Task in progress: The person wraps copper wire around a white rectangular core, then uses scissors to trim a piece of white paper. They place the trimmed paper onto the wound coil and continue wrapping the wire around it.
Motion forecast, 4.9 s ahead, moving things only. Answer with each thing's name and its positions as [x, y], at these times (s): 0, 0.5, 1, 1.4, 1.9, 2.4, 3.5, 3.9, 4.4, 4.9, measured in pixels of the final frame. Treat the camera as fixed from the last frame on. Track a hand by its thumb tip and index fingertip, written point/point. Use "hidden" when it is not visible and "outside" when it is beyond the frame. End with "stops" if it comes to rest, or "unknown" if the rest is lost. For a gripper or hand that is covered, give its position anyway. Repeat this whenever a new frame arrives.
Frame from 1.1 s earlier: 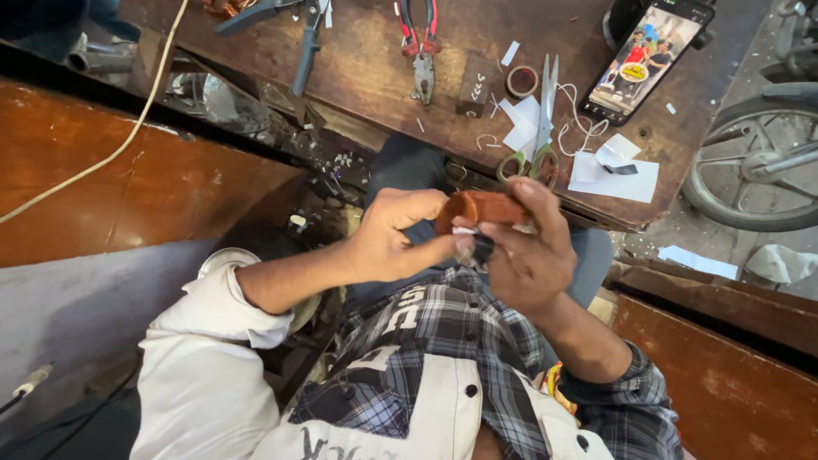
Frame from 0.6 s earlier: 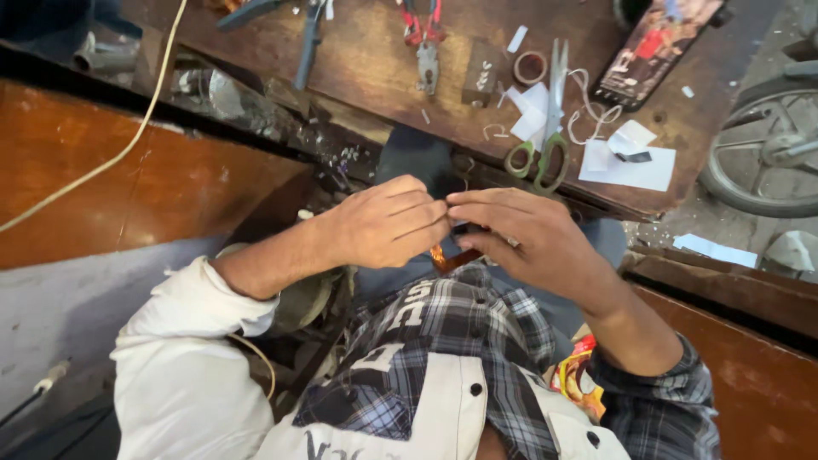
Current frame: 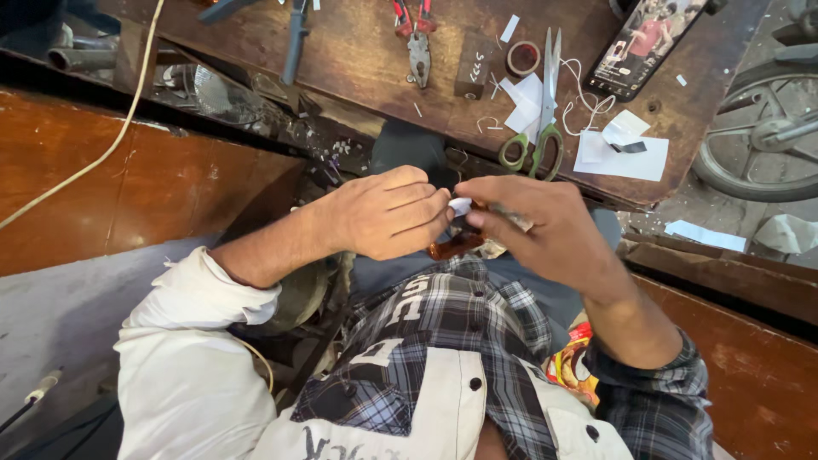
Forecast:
copper wire coil: [456, 236] [446, 227] [444, 216] [436, 208] [436, 208] [441, 216] [430, 222] [428, 209] [432, 214] [414, 211]
small white paper strip: [460, 206] [451, 202] [448, 198] [440, 190] [441, 187] [436, 198] [438, 195] [438, 194] [442, 200] [451, 186]
left hand: [441, 216]/[444, 206] [439, 213]/[439, 204] [419, 210]/[439, 176] [430, 205]/[435, 179] [430, 201]/[431, 176] [430, 197]/[429, 187] [421, 199]/[422, 195] [416, 184]/[416, 180] [421, 195]/[423, 192] [411, 191]/[411, 188]
right hand: [477, 214]/[466, 185] [463, 215]/[453, 190] [472, 204]/[463, 186] [461, 201]/[455, 183] [458, 200]/[454, 183] [456, 194]/[455, 198] [437, 206]/[433, 204] [438, 217]/[438, 181] [441, 187]/[444, 179] [436, 214]/[440, 203]

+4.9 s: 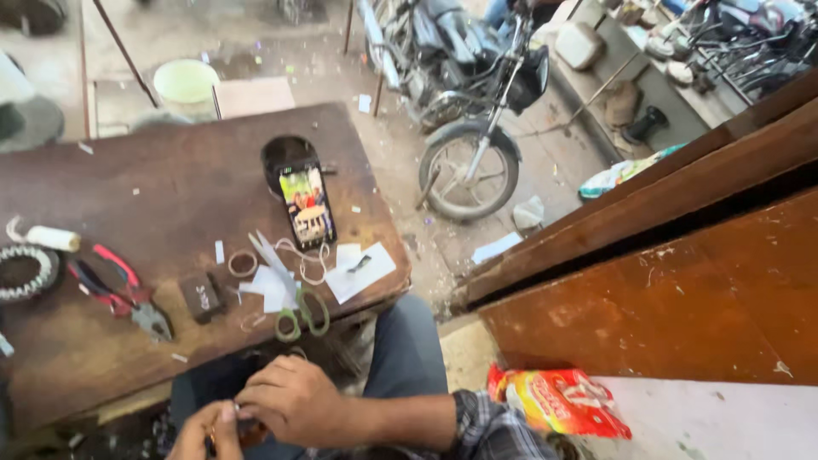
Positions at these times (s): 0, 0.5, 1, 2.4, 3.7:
copper wire coil: [239, 427] [267, 417] [240, 371] [92, 335] [94, 339]
small white paper strip: [251, 383] [251, 366] [252, 350] hidden hidden
left hand: [233, 409]/[232, 406] [249, 399]/[246, 397] [245, 384]/[223, 361] [127, 336]/[58, 333] [144, 342]/[95, 334]
right hand: [251, 417]/[249, 405] [268, 422]/[264, 401] [267, 368]/[266, 359] [348, 259]/[351, 242] [349, 263]/[351, 250]

